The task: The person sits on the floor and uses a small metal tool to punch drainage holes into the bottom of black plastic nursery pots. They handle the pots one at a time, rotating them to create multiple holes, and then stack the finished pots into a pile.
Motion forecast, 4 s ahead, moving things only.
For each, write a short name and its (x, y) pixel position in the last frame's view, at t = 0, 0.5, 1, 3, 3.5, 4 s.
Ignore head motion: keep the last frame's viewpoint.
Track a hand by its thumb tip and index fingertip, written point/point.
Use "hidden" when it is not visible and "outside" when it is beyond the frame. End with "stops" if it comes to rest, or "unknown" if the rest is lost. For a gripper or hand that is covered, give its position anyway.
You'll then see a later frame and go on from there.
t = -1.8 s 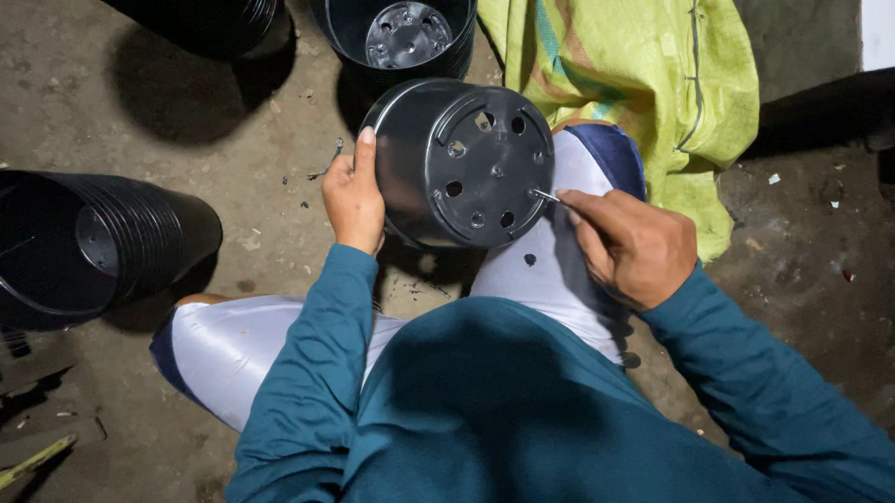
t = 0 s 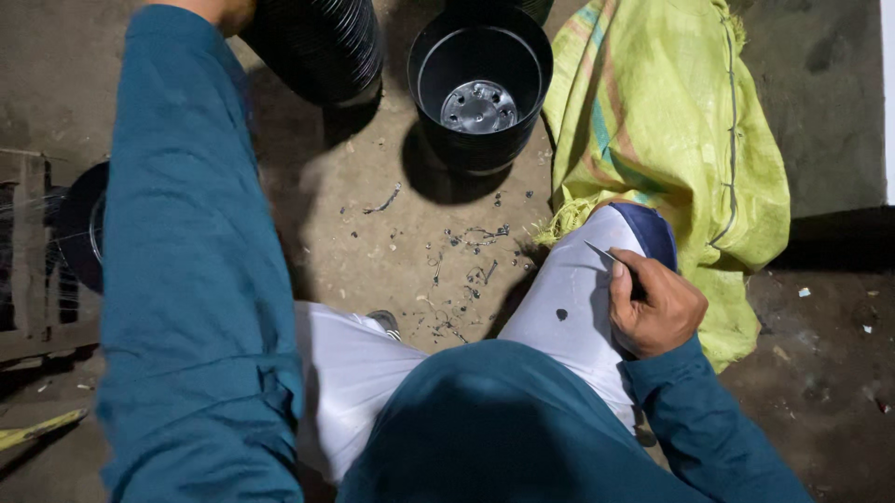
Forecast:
small metal knife tool: (610, 257) (608, 255) (611, 254) (611, 254) (606, 255) (629, 255)
black plastic pot: hidden hidden (261, 18) (478, 79) (478, 79) hidden
right hand: (617, 260)/(616, 252) (617, 257)/(615, 249) (620, 257)/(619, 247) (620, 255)/(621, 246) (615, 256)/(615, 249) (633, 256)/(634, 242)

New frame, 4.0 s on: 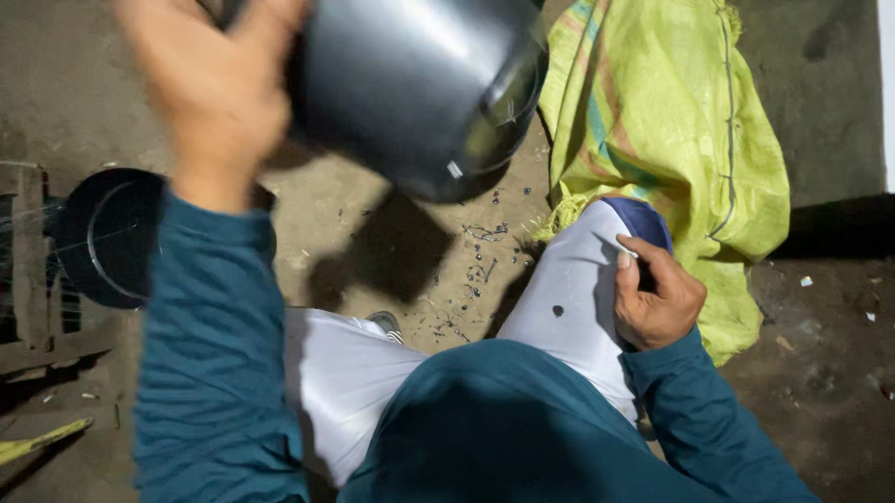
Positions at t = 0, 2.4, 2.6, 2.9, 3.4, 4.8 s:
small metal knife tool: (622, 250) (618, 235) stops
black plastic pot: (413, 84) (478, 73) (478, 73) hidden hidden hidden
black plastic pot: hidden hidden hidden (429, 114) (416, 70) (469, 63)

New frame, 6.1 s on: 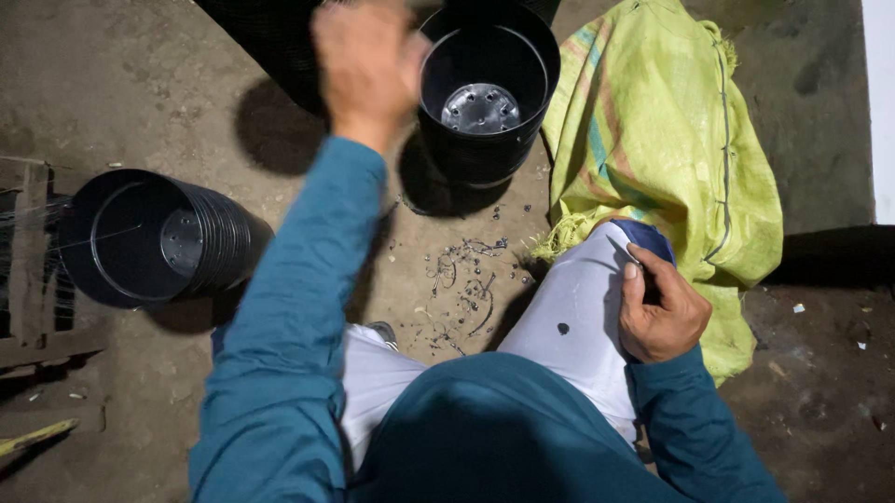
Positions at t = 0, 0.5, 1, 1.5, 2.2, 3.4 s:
small metal knife tool: (628, 256) (628, 254) (518, 240) (508, 223) (510, 225) (518, 232)
black plastic pot: hidden hidden hidden (398, 169) (407, 49) (480, 82)
right hand: (634, 263)/(638, 248) (634, 260)/(636, 246) (527, 254)/(524, 234) (512, 232)/(514, 221) (516, 235)/(522, 231) (523, 240)/(526, 233)

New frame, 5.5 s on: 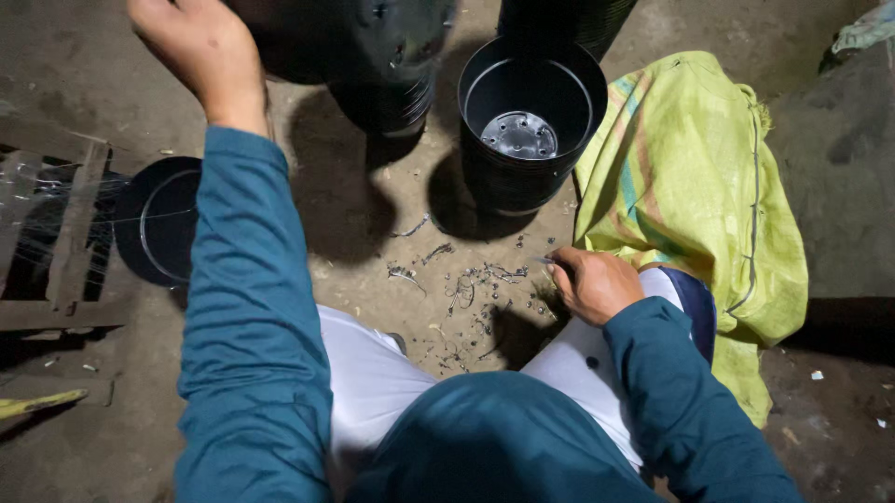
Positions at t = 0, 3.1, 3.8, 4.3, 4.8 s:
black plastic pot: (343, 35) (537, 107) (537, 107) hidden hidden
black plastic pot: hidden (336, 47) (437, 72) (527, 95) (527, 95)
black plastic pot: hidden hidden (328, 16) (328, 16) (351, 12)
left hand: outside outside (361, 70)/(371, 87) (443, 38)/(423, 25) outside

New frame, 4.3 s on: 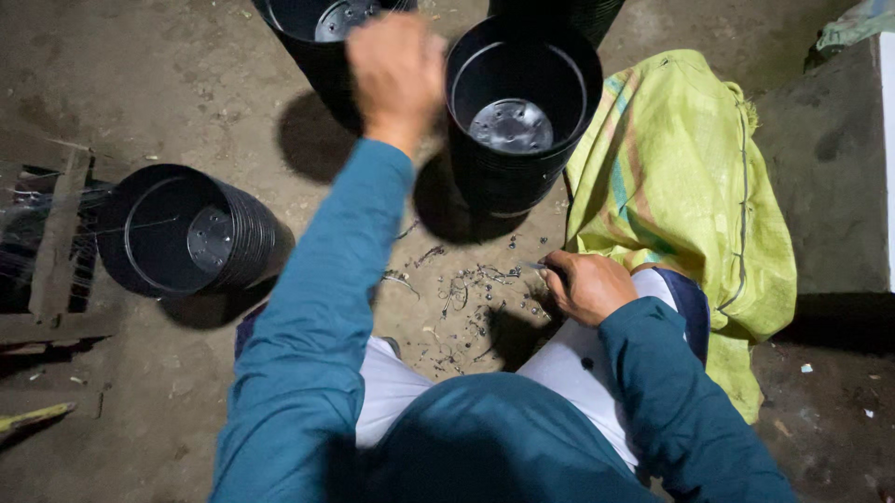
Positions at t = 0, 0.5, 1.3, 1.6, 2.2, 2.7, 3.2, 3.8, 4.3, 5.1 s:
black plastic pot: (329, 17) (349, 15) (394, 120) (409, 74) (545, 85) (545, 85) (545, 85) (545, 85) hidden hidden
black plastic pot: hidden hidden (324, 10) (324, 10) (324, 10) outside (345, 35) (412, 52) (542, 85) (542, 85)
black plastic pot: hidden hidden hidden hidden hidden hidden hidden hidden (324, 5) (296, 15)
left hand: (441, 40)/(420, 27) outside (274, 93)/(306, 103) (300, 59)/(325, 83) (388, 25)/outside (349, 17)/(349, 18) outside (274, 5)/(304, 31) (425, 31)/outside outside

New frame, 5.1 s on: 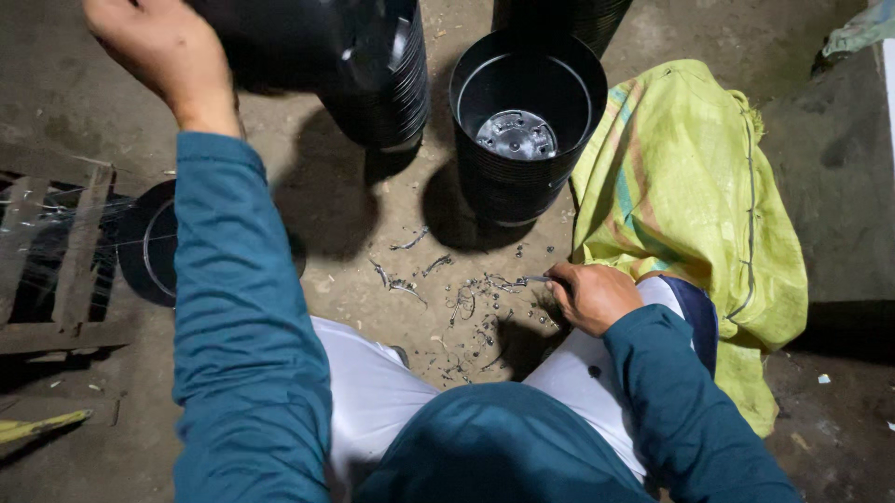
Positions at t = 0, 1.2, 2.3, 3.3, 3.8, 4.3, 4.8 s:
small metal knife tool: (545, 278) (543, 274) (541, 252) (554, 273) (557, 275) (553, 316) (550, 316)
black plastic pot: (294, 39) (388, 63) (469, 268) (474, 266) (479, 267) stops
left hand: outside/(157, 3) (249, 36)/(289, 55) (408, 209)/(413, 242) (439, 214)/(418, 238) (445, 215)/(423, 238) (443, 225)/(423, 241) (437, 231)/(417, 247)
right hand: (552, 285)/(551, 277) (550, 279)/(551, 271) (564, 268)/(551, 243) (578, 296)/(564, 266) (577, 299)/(569, 272) (564, 323)/(543, 330) (559, 325)/(548, 333)

